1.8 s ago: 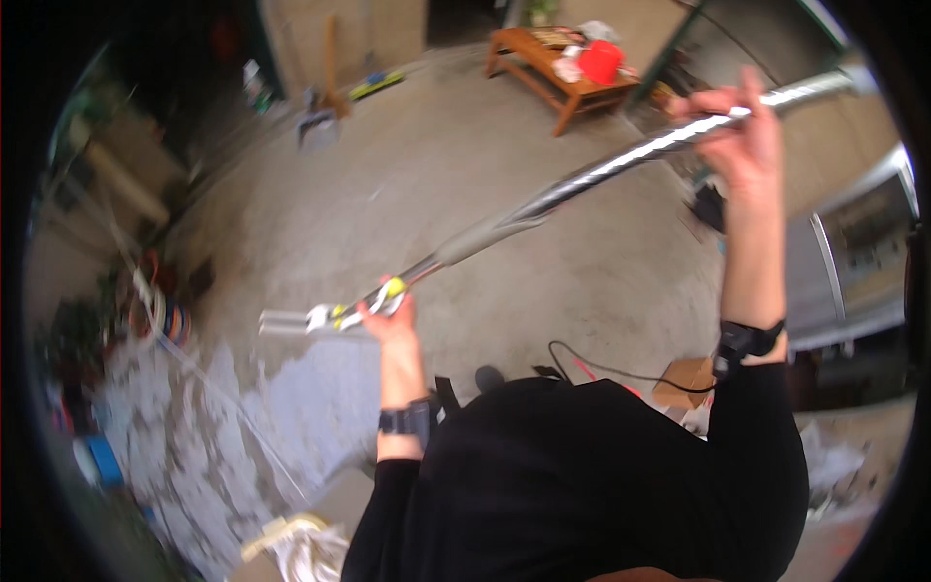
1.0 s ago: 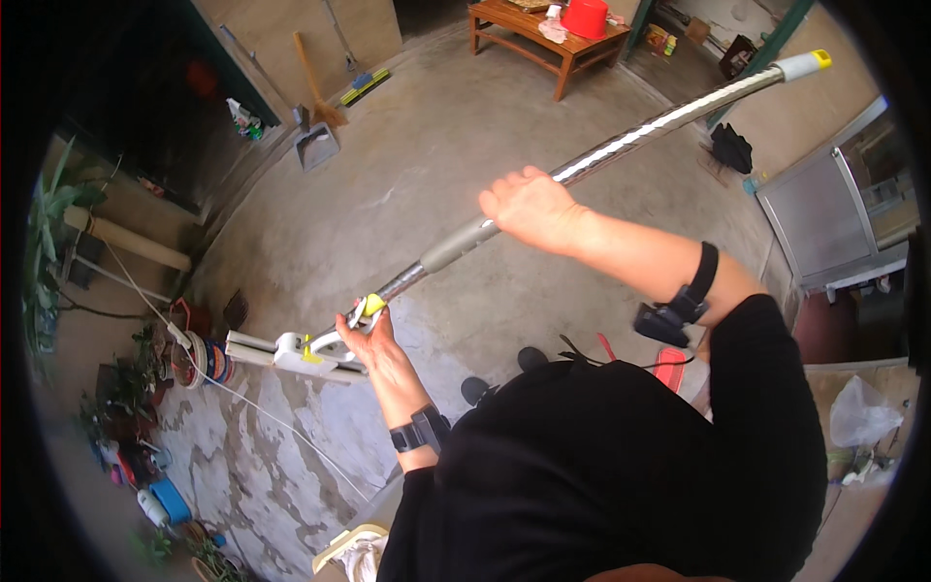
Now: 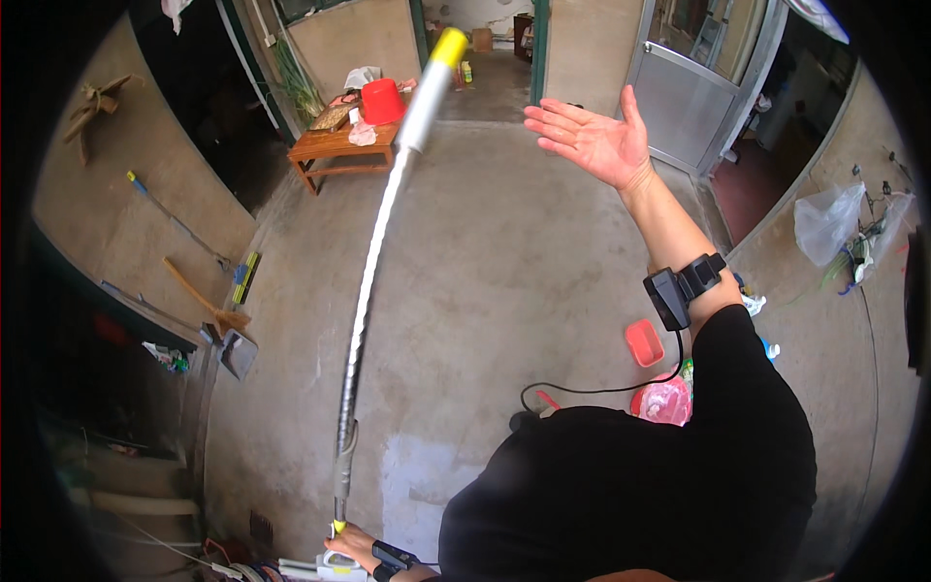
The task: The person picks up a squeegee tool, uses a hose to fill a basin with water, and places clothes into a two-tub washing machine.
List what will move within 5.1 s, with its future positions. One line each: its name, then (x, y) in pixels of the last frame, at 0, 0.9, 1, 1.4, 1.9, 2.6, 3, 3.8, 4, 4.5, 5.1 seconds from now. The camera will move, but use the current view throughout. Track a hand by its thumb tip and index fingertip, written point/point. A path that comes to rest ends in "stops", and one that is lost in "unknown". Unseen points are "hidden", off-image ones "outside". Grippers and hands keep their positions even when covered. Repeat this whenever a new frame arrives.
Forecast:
squeegee mop with metal pole and yellow tip: (355, 364) (351, 374) (346, 381) (301, 540) outside hidden hidden hidden hidden hidden hidden
left hand: (328, 535)/(330, 529) (345, 425)/(354, 404) (341, 427)/(351, 406) (339, 466)/(341, 453) outside unknown
right hand: (632, 80)/(547, 99) (342, 400)/(344, 398) (337, 400)/(338, 396) (183, 364)/(204, 384) outside outside outside unknown

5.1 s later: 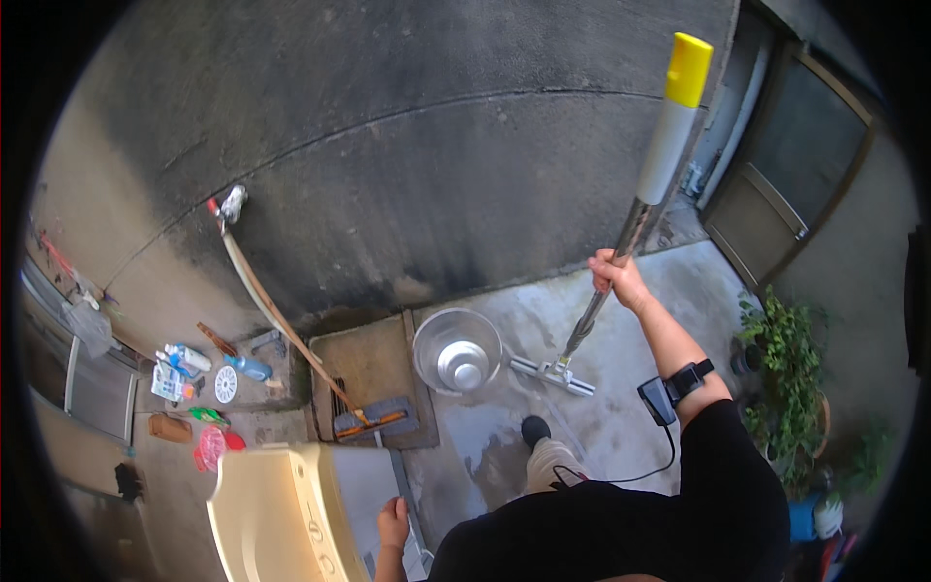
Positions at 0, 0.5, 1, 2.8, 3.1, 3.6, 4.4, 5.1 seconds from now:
squeegee mop with metal pole and yellow tip: (607, 284) (541, 182) (553, 180) (543, 209) (576, 180) stops
left hand: (402, 497)/(402, 497) (398, 447)/(406, 453) (386, 400)/(391, 405) (467, 486)/(463, 493) (483, 510)/(479, 517) (559, 574)/(561, 578) (632, 552)/(637, 546) outside
right hand: (591, 257)/(607, 270) (525, 118)/(531, 122) (527, 52)/(535, 60) (522, 251)/(527, 260) (550, 293)/(554, 293) (423, 369)/(423, 365) outside outside

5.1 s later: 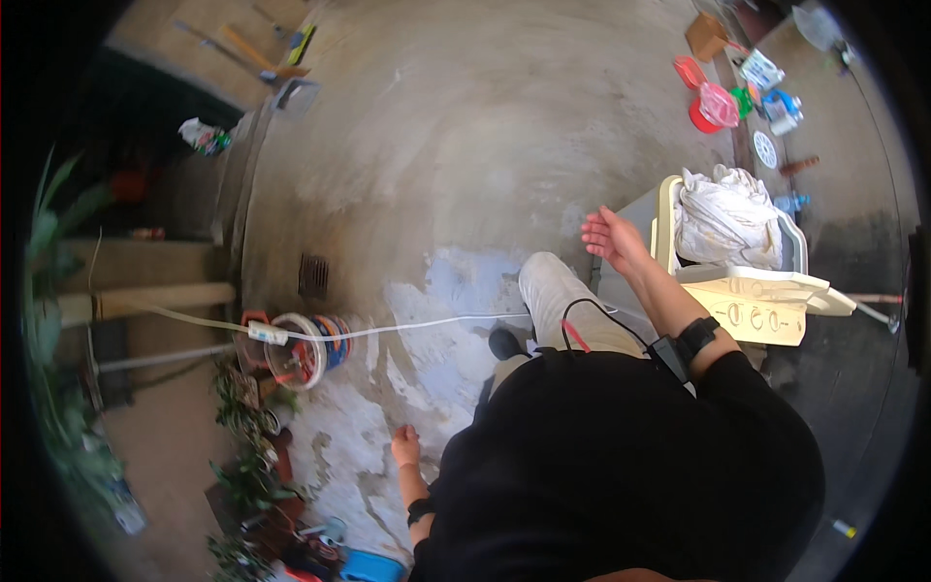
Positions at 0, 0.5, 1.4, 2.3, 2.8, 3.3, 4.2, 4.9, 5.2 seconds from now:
white water hose: (870, 311) (870, 311) (870, 311) (870, 311) (870, 311) (870, 311) (843, 307) (834, 296) (838, 288)
left hand: (411, 423)/(411, 424) (362, 277)/(359, 285) (614, 22)/(611, 23) (875, 243)/(877, 247) (885, 333)/(886, 342) (884, 346)/(883, 350) (806, 289)/(805, 292) (783, 274)/(781, 277) (791, 278)/(788, 279)
right hand: (605, 205)/(592, 216) (623, 93)/(608, 94) (751, 148)/(741, 147) (794, 263)/(789, 259) (812, 267)/(808, 263) (800, 254)/(796, 249) (773, 198)/(770, 195) (774, 204)/(772, 201) (779, 212)/(776, 208)

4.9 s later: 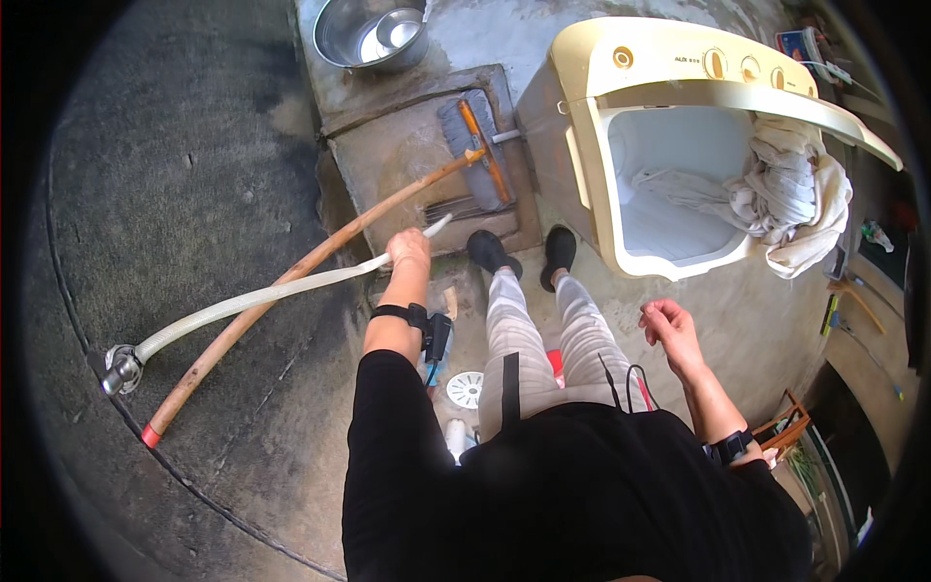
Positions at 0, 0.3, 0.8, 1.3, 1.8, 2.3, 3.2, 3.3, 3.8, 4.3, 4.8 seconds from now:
white water hose: (284, 290) (304, 303) (338, 442) (397, 421) (406, 363) (387, 310) (540, 346) (545, 338) (499, 255) (391, 317) (373, 319)
left hand: (414, 243)/(408, 237) (429, 235)/(424, 233) (458, 358)/(457, 327) (596, 300)/(587, 276) (600, 266)/(587, 238) (575, 238)/(562, 204) (639, 162)/(636, 170) (643, 167)/(638, 174) (608, 181)/(599, 161) (589, 235)/(598, 211) (610, 221)/(607, 198)
right hand: (649, 306)/(645, 309) (652, 299)/(648, 302) (662, 219)/(653, 227) (638, 137)/(631, 131) (645, 109)/(633, 110) (614, 165)/(582, 176) (623, 231)/(595, 247) (626, 228)/(598, 243) (613, 200)/(582, 207) (605, 204)/(576, 223) (639, 207)/(642, 220)

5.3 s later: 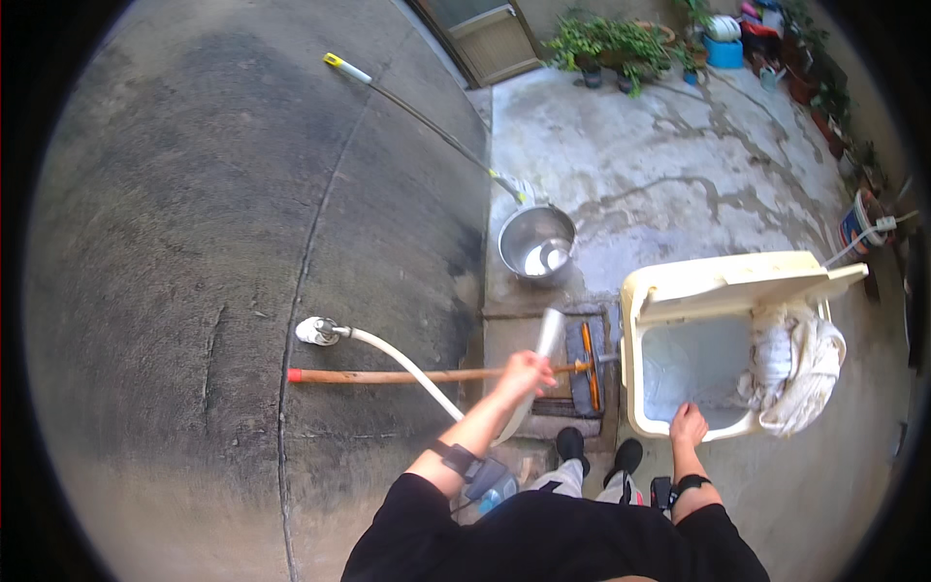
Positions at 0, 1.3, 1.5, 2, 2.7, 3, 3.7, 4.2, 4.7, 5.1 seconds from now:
white water hose: (451, 407) (466, 262) (416, 234) (412, 228) (410, 229) (411, 229) (416, 233) (448, 257) (482, 295) (481, 309)
left hand: (544, 351)/(547, 360) (375, 136)/(390, 144) (311, 87)/(323, 94) (306, 97)/(321, 103) (314, 97)/(325, 100) (309, 93)/(320, 96) (321, 97)/(331, 102) (377, 123)/(385, 129) (444, 174)/(451, 183) (435, 194)/(442, 204)

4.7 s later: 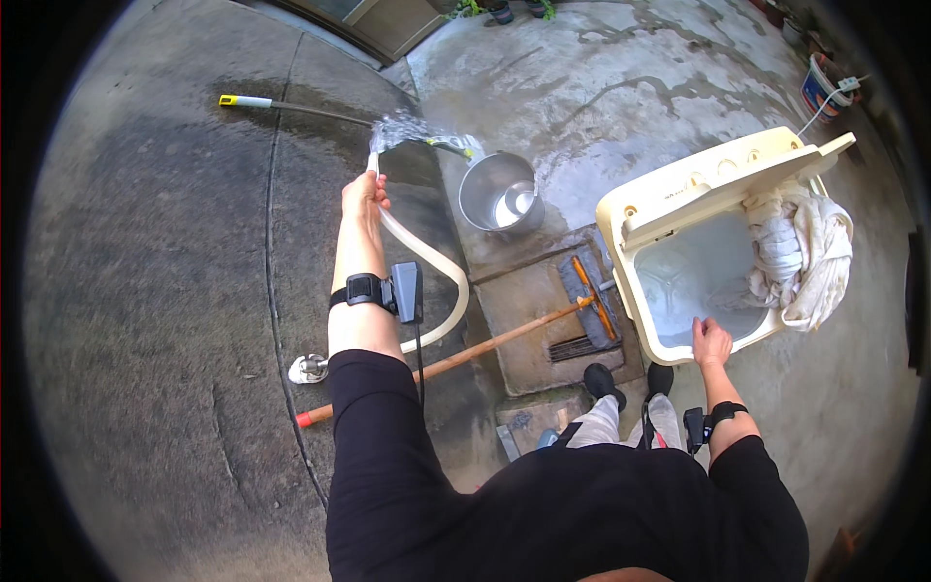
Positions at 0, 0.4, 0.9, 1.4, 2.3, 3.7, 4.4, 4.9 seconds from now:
white water hose: (455, 272) (460, 286) (463, 290) (485, 394) (483, 361) (507, 345) (514, 361) (513, 349)
left hand: (373, 165)/(383, 172) (372, 188)/(382, 195) (376, 189)/(388, 198) (473, 287)/(480, 300) (647, 316)/(636, 316) (657, 313)/(642, 314) (648, 328)/(628, 330) (653, 320)/(636, 322)
right hand: (698, 316)/(705, 329) (697, 317)/(704, 330) (698, 316)/(706, 328) (697, 319)/(704, 330) (691, 319)/(696, 329) (688, 321)/(692, 331) (726, 319)/(728, 319) (720, 317)/(727, 320)

